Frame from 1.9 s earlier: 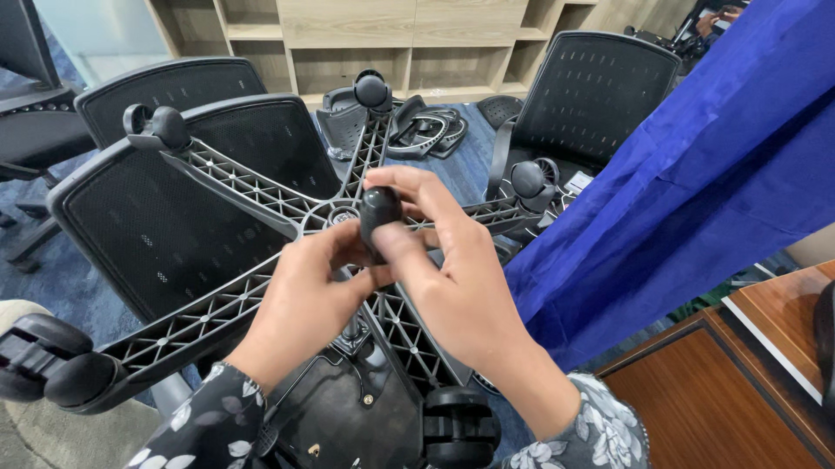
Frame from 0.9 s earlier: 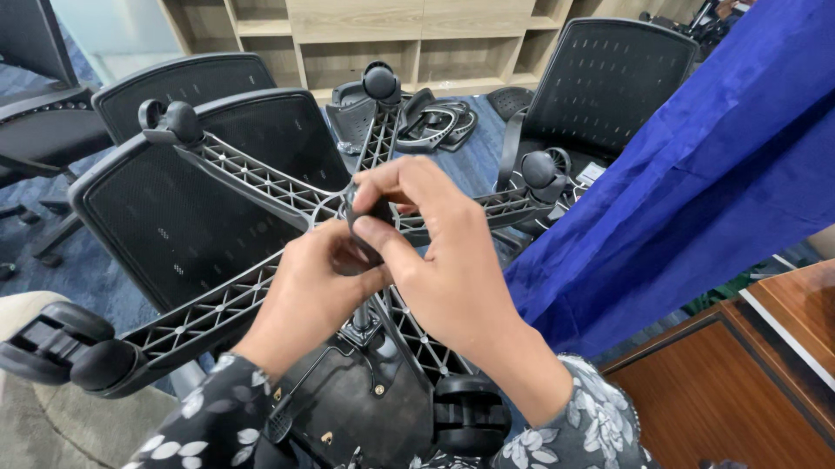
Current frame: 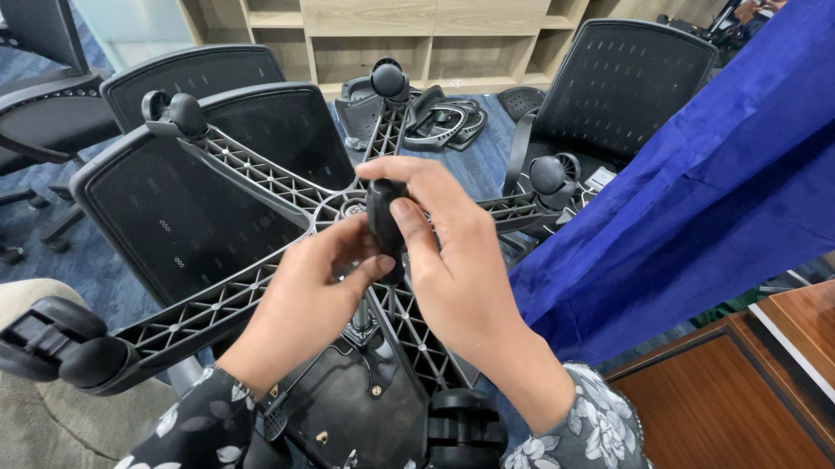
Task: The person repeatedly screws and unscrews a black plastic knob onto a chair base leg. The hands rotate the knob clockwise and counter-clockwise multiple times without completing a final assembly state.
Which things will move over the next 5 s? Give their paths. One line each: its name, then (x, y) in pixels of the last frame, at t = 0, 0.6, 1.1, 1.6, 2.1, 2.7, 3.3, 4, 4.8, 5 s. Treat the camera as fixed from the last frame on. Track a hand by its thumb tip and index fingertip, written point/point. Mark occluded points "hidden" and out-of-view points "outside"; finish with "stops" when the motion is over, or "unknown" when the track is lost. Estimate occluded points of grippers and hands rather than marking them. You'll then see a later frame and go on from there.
black-handled screwdriver: (385, 221) (391, 222) (353, 232) (387, 225) (375, 223) (391, 222) (410, 230) (389, 227) (403, 226) (385, 228)
left hand: (387, 263)/(392, 229) (397, 264)/(398, 203) (392, 281)/(376, 247) (402, 262)/(404, 203) (399, 280)/(406, 206) (410, 269)/(386, 180) (409, 280)/(404, 243) (394, 264)/(400, 226) (407, 268)/(390, 186) (401, 266)/(380, 182)
right hand: (401, 205)/(367, 171) (394, 217)/(368, 168) (350, 256)/(388, 235) (392, 222)/(376, 183) (374, 230)/(359, 191) (380, 221)/(376, 173) (378, 227)/(404, 207) (380, 233)/(385, 206) (384, 232)/(404, 196) (378, 229)/(375, 201)

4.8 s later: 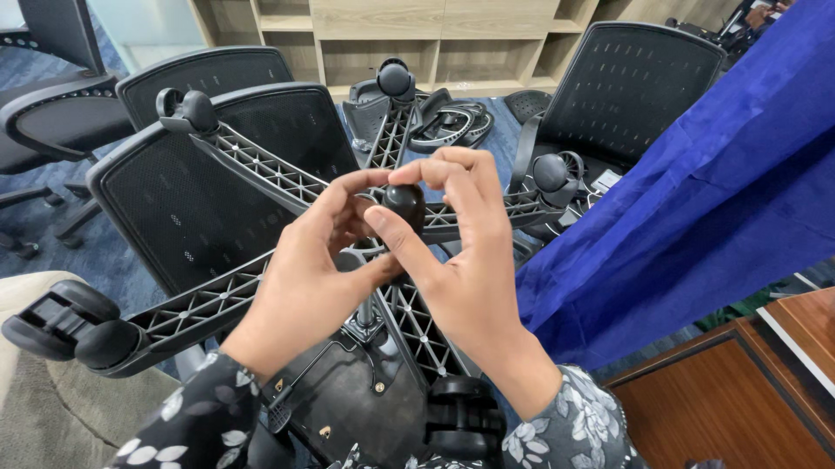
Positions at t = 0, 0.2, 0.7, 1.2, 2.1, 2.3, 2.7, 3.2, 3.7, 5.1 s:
black-handled screwdriver: (401, 215) (384, 217) (379, 212) (374, 204) (378, 208) (391, 205) (389, 208) (404, 214) (386, 219) (389, 225)
left hand: (405, 258)/(390, 177) (399, 256)/(379, 173) (385, 241)/(374, 163) (382, 232)/(371, 130) (374, 227)/(353, 129) (378, 227)/(365, 142) (392, 237)/(390, 144) (411, 257)/(403, 181) (385, 262)/(364, 238) (402, 267)/(403, 183)
right hand: (382, 219)/(402, 184) (376, 216)/(373, 189) (352, 224)/(368, 177) (381, 195)/(370, 156) (398, 193)/(372, 165) (371, 206)/(376, 172) (407, 197)/(384, 170) (386, 213)/(383, 177) (361, 238)/(381, 186) (397, 229)/(388, 184)

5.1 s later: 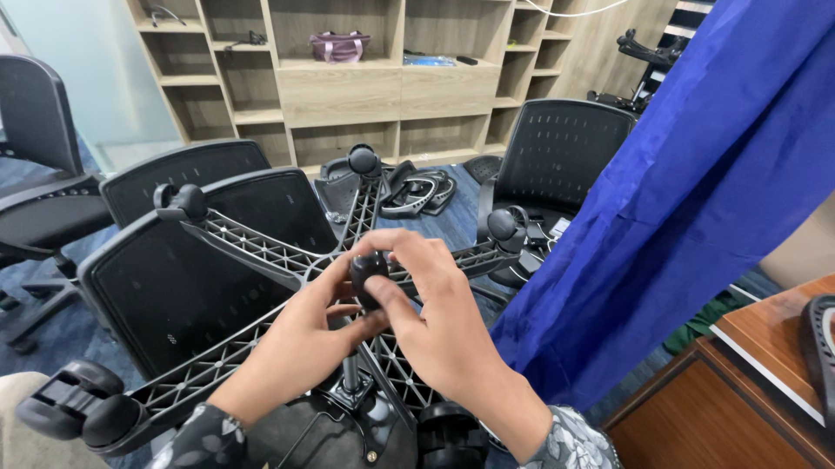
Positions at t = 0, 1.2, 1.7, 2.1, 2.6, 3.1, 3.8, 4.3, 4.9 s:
black-handled screwdriver: (369, 284) (389, 282) (376, 281) (374, 283) (366, 279) (372, 280) (376, 281) (367, 282) (374, 281)
left hand: (384, 320)/(378, 247) (389, 331)/(373, 310) (387, 328)/(374, 322) (381, 328)/(376, 305) (361, 321)/(361, 299) (390, 324)/(360, 311) (384, 333)/(368, 309) (387, 322)/(384, 292) (390, 314)/(381, 275)
right hand: (376, 286)/(366, 250) (359, 286)/(378, 255) (391, 274)/(374, 241) (353, 287)/(366, 255) (352, 296)/(367, 253) (369, 274)/(380, 237) (356, 282)/(371, 259) (384, 262)/(350, 234) (371, 269)/(362, 251)

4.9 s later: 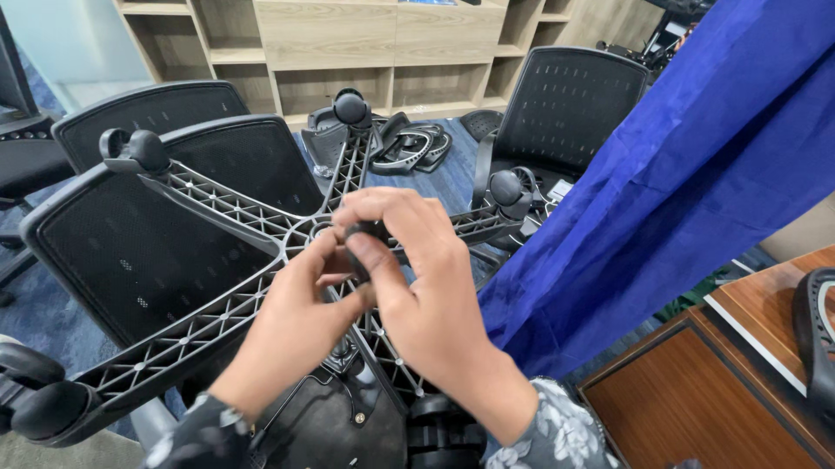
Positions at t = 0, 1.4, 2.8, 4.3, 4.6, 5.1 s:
black-handled screwdriver: (364, 250) (354, 255) (449, 264) (433, 290) (428, 296) (422, 296)
left hand: (382, 286)/(372, 242) (379, 305)/(376, 279) (428, 308)/(437, 283) (420, 325)/(435, 290) (422, 340)/(424, 327) (412, 330)/(437, 308)
right hand: (361, 238)/(350, 217) (347, 268)/(339, 230) (460, 235)/(471, 191) (452, 262)/(443, 220) (428, 271)/(426, 238) (450, 257)/(413, 240)

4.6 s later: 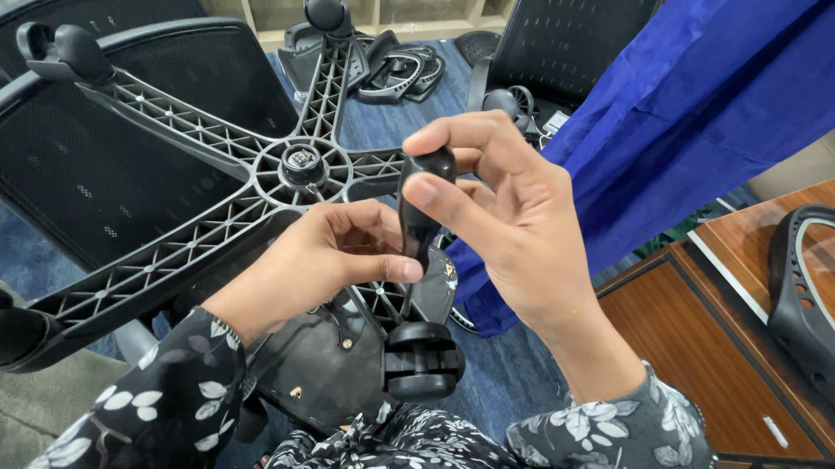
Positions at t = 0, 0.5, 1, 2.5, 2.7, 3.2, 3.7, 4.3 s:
black-handled screwdriver: (420, 219) (414, 219) (419, 211) (422, 198) (427, 196) (432, 212) (430, 194) (441, 211)
left hand: (413, 269)/(414, 256) (401, 259)/(429, 235) (422, 267)/(423, 231) (413, 232)/(430, 180) (434, 245)/(426, 225) (434, 279)/(449, 254) (435, 244)/(433, 193) (437, 267)/(423, 210)
right hand: (423, 184)/(421, 145) (451, 167)/(404, 146) (445, 150)/(418, 125) (452, 147)/(405, 103) (414, 167)/(413, 127) (467, 167)/(410, 145) (459, 149)/(430, 117) (437, 179)/(425, 131)

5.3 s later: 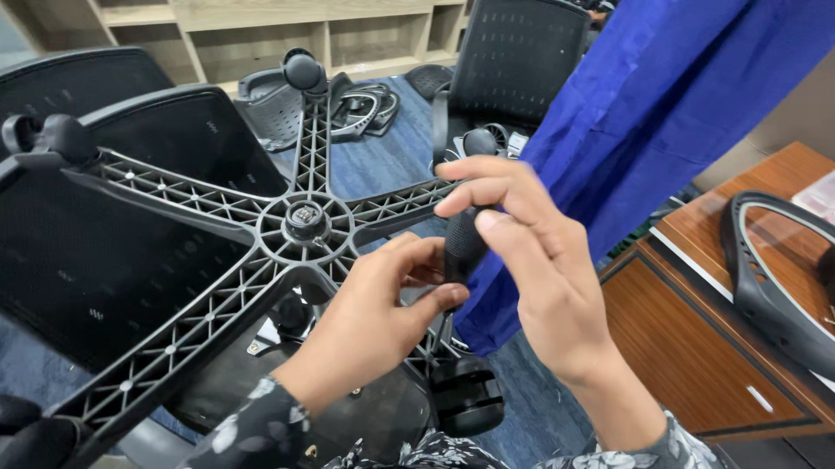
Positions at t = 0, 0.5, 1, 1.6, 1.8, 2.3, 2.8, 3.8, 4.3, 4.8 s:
black-handled screwdriver: (463, 254) (455, 239) (444, 240) (458, 233) (457, 240) (460, 235) (455, 236) (482, 246) (477, 248) (457, 258)
left hand: (466, 295)/(460, 265) (455, 277)/(462, 250) (455, 282)/(469, 249) (462, 295)/(459, 261) (460, 294)/(451, 272) (458, 284)/(470, 264) (465, 299)/(435, 281) (465, 271)/(486, 232) (479, 279)/(488, 229) (474, 297)/(459, 255)
right hand: (497, 224)/(454, 220) (481, 201)/(452, 181) (454, 216)/(450, 169) (444, 225)/(452, 180) (452, 207)/(449, 172) (481, 199)/(461, 168) (473, 193)/(449, 173) (511, 197)/(501, 181) (514, 207)/(485, 183) (485, 219)/(457, 196)

